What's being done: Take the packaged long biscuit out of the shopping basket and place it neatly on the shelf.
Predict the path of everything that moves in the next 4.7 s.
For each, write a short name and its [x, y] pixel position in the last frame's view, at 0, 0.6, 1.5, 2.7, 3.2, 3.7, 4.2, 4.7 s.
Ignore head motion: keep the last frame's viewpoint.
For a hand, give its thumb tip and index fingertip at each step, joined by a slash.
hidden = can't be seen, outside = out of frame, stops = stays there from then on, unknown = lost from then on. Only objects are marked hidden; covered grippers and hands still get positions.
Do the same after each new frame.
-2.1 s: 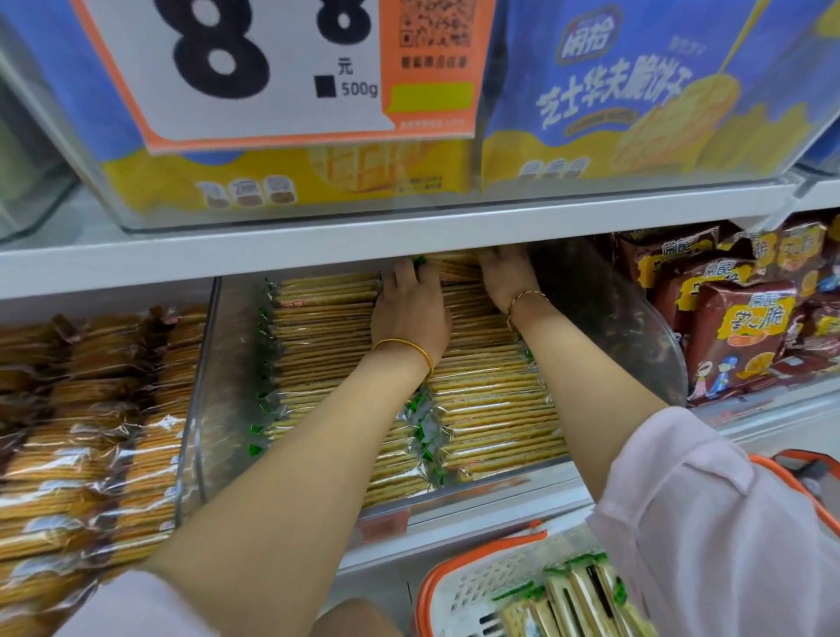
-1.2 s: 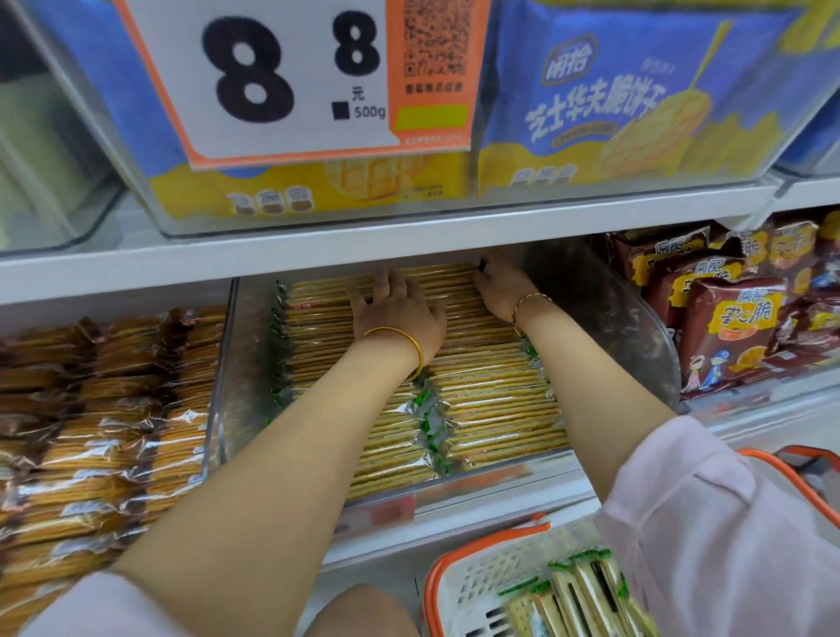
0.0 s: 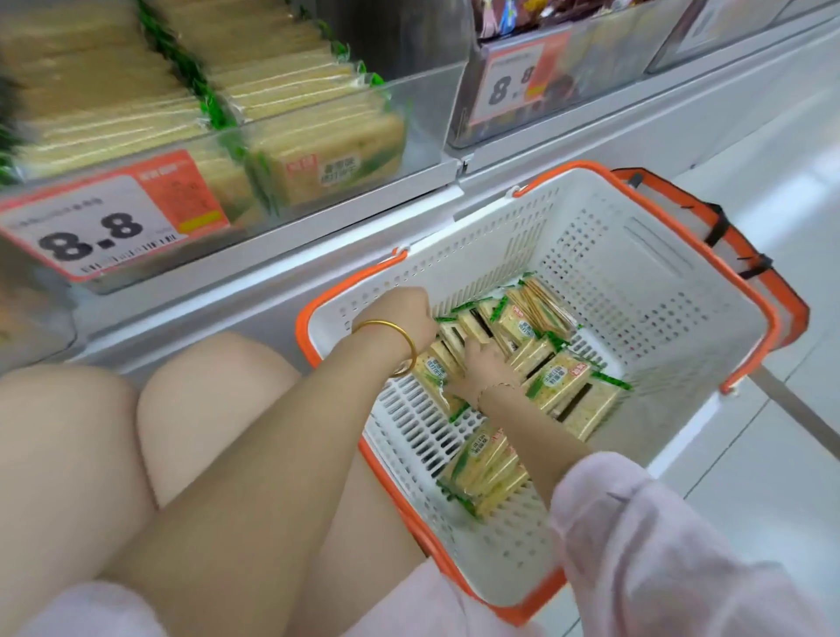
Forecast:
bunch of green-edged biscuit packs: [454, 352] [463, 351] [166, 51] [115, 101] [123, 108] [105, 120] [50, 118] [50, 118]
left hand: [420, 315]/[424, 315] [410, 310]/[408, 309] [43, 95]/outside outside [58, 105]/[53, 80] [68, 136]/[39, 61] [277, 241]/[296, 205] [385, 286]/[402, 281]
right hand: [447, 383]/[472, 347] [467, 351]/[475, 337] [189, 117]/outside [153, 108]/outside [151, 118]/[95, 13] [147, 169]/[107, 27] [380, 215]/[379, 144] [431, 385]/[448, 363]

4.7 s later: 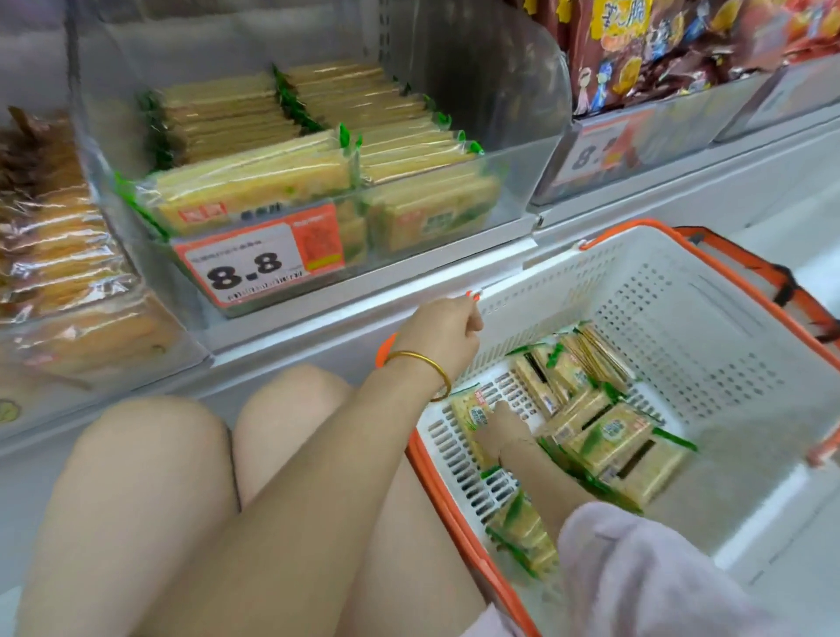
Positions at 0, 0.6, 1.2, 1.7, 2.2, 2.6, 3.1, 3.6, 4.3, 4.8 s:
green-edged biscuit pack: [475, 427] [512, 387] [488, 382] [491, 370] [511, 308] outside [234, 98] [224, 118] [230, 125] [244, 149]
green-edged biscuit pack: [556, 374] [556, 374] [546, 370] [553, 344] [517, 289] [388, 16] [249, 89] [235, 108] [233, 111] [238, 131]
left hand: [463, 327]/[477, 323] [510, 382]/[498, 353] [487, 373]/[475, 352] [479, 348]/[459, 319] [490, 291]/[462, 250] [325, 63]/outside [231, 173]/[193, 133] [217, 150]/[157, 88] [211, 137]/[186, 115] [223, 153]/[192, 140]
right hand: [485, 426]/[501, 405] [513, 410]/[506, 386] [549, 383]/[565, 362] [525, 336]/[547, 306] [508, 288]/[533, 192] [459, 36]/outside [305, 129]/[269, 71] [280, 81]/[277, 88] [305, 91]/[298, 97] [299, 100]/[283, 113]

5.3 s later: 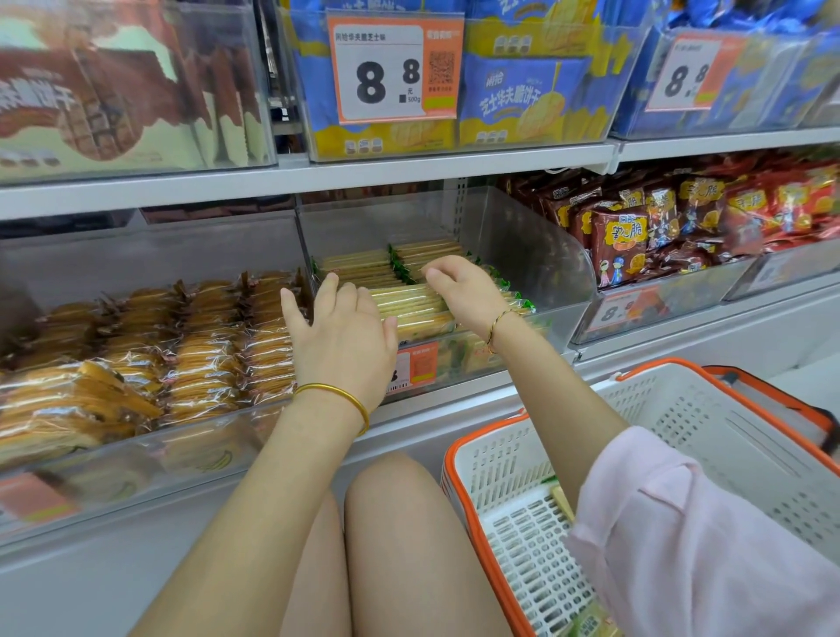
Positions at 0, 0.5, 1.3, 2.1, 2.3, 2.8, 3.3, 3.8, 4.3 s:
bunch of green-edged biscuit packs: outside outside outside [580, 469] [577, 454] [579, 447] [580, 431] [519, 271] [376, 283]
left hand: [387, 307]/[363, 284] [551, 449]/[554, 444] [537, 471]/[547, 475] [565, 469]/[563, 458] [561, 469]/[562, 442] [548, 436]/[555, 436] [572, 446]/[565, 430] [480, 317]/[468, 291] [415, 312]/[394, 317]
right hand: [430, 268]/[422, 266] [609, 477]/[590, 471] outside [610, 481]/[615, 454] [585, 468]/[584, 451] [597, 455]/[622, 430] [599, 402]/[597, 389] [526, 307]/[528, 277] [413, 273]/[388, 265]

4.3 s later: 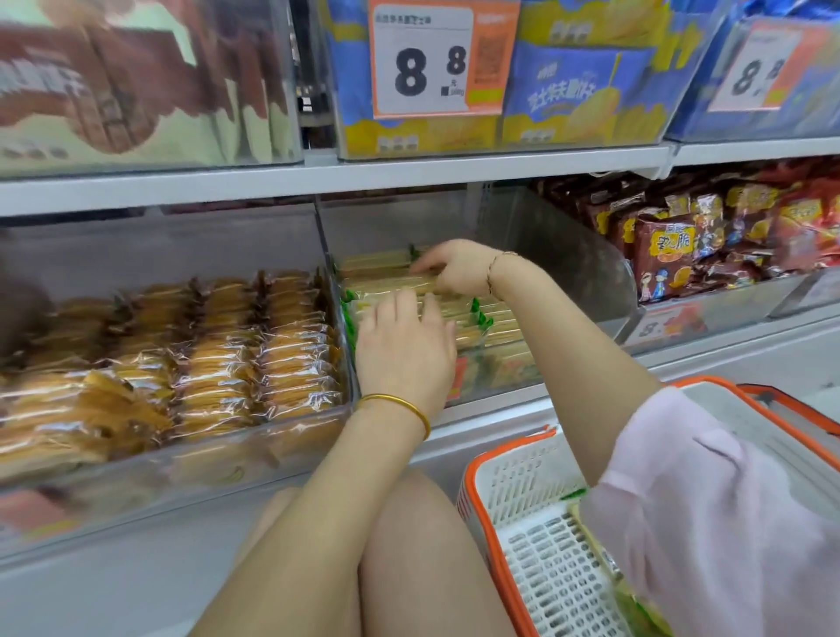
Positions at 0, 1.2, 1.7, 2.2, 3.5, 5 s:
green-edged biscuit pack: [690, 606] [690, 606] [690, 606] [686, 581] [596, 505] [396, 270]
green-edged biscuit pack: hidden hidden hidden [703, 613] [640, 525] [395, 263]
left hand: [444, 325]/[418, 327] [528, 395]/[523, 377] [587, 504]/[592, 503] [591, 502]/[598, 500] [588, 488]/[595, 486] [444, 296]/[420, 289]
right hand: [440, 279]/[412, 269] [572, 291]/[546, 284] [693, 606]/[698, 591] [658, 580]/[717, 598] [635, 541]/[614, 503] [439, 278]/[425, 248]

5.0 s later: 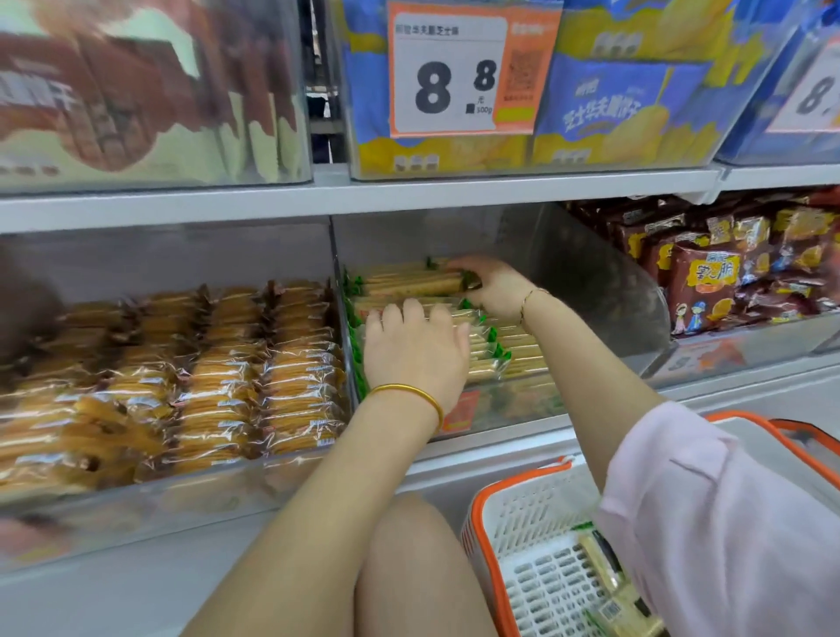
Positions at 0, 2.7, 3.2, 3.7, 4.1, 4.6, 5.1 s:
green-edged biscuit pack: hidden hidden outside [625, 579] [605, 558] [607, 550] [599, 548]
green-edged biscuit pack: hidden outside outside [667, 631] [654, 618] [670, 554] [634, 561]
left hand: [458, 321]/[434, 310] [593, 568]/[601, 577] [601, 566]/[606, 580] [618, 601]/[626, 559] [594, 548]/[589, 532] [595, 536]/[581, 503] [601, 524]/[582, 498]

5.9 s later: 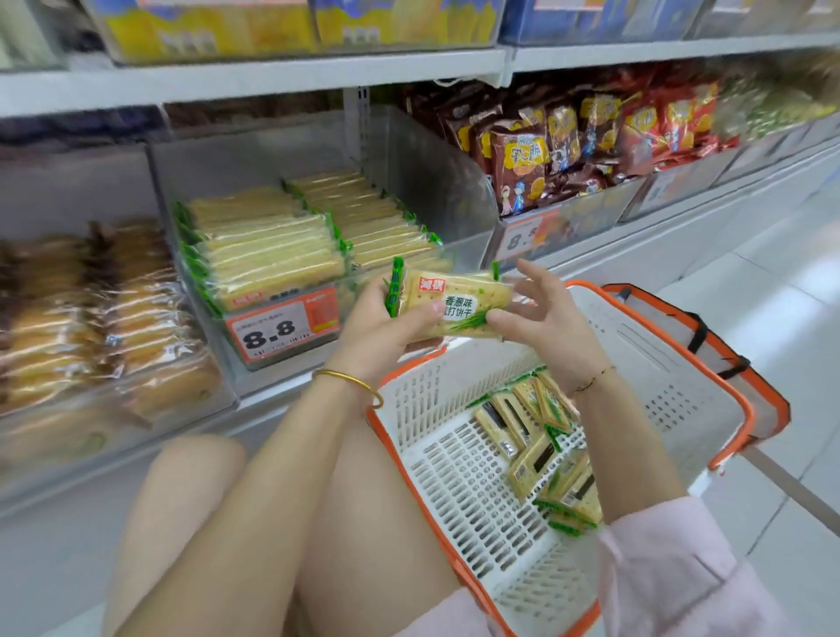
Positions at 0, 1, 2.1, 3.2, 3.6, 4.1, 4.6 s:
green-edged biscuit pack: [449, 310] [233, 185] [222, 184] hidden hidden hidden hidden
green-edged biscuit pack: [449, 299] [229, 172] [220, 172] hidden hidden hidden hidden
green-edged biscuit pack: [580, 489] hidden hidden [574, 464] [498, 441] [477, 431] [475, 425]
green-edged biscuit pack: [532, 464] [532, 464] [532, 464] [532, 464] [532, 464] [529, 470] [535, 414]
left hand: [442, 301]/[423, 278] [289, 216]/[262, 218] [323, 215]/[298, 192] [494, 420]/[500, 412] [509, 422]/[501, 418] [481, 411]/[476, 411] [463, 418]/[462, 413]
right hand: [486, 310]/[510, 262] [271, 186]/[258, 173] [346, 180]/[327, 161] [572, 456]/[558, 444] [523, 397]/[517, 404] [517, 466]/[531, 452] [546, 434]/[542, 399]

